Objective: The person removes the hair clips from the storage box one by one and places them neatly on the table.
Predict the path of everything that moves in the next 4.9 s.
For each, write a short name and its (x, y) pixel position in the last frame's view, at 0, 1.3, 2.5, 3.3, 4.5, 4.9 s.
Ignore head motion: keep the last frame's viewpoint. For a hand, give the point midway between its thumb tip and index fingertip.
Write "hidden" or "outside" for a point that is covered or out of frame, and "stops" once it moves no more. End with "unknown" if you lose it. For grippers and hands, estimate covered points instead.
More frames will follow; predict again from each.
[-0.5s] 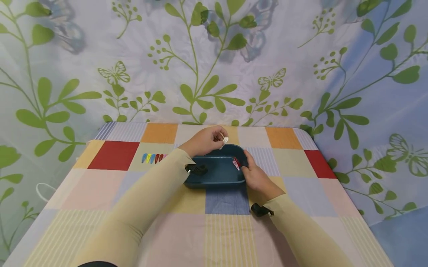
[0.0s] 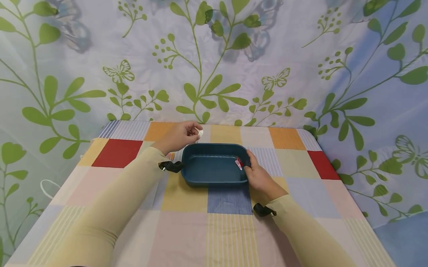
white hair clip: (200, 134) (141, 154) stops
left hand: (204, 134) (145, 152) (147, 155) stops

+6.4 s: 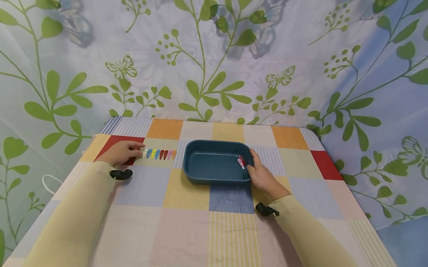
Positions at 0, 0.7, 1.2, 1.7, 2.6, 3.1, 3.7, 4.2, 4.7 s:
left hand: (147, 151) (148, 142) (167, 138) (188, 140) (217, 142) (227, 145) (238, 151) (240, 158) (244, 163)

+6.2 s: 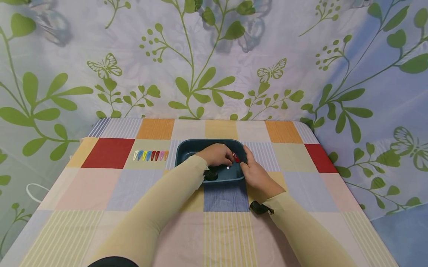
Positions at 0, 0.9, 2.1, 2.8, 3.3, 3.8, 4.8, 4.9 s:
light pink hair clip: (229, 166) (226, 166) hidden hidden hidden hidden hidden (232, 156)

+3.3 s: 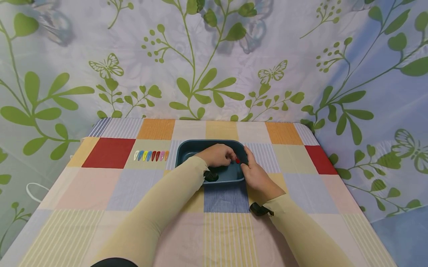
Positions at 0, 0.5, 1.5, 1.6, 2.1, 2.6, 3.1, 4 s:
light pink hair clip: hidden hidden hidden (232, 157) (234, 154) (223, 139) (175, 130) (130, 152)
left hand: (235, 162) (235, 161) (235, 159) (236, 159) (238, 152) (229, 140) (180, 131) (134, 151)

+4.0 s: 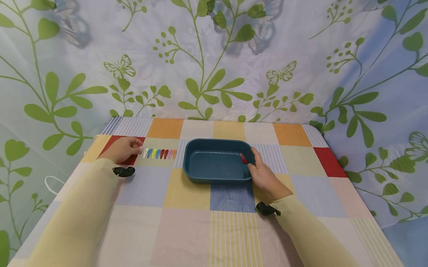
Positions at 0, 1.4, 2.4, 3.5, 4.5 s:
left hand: (144, 149) (144, 152) (181, 137) (242, 158) (242, 160)

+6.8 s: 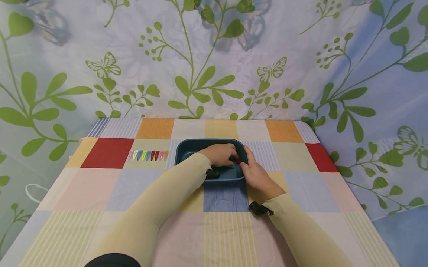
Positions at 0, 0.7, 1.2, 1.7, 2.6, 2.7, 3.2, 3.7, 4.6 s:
red hair clip: (237, 161) (236, 163) (234, 165) (234, 165) (235, 164) (235, 164) (233, 162) (230, 155) (223, 141)
left hand: (239, 164) (237, 166) (237, 166) (236, 166) (237, 166) (237, 166) (238, 164) (239, 160) (227, 141)

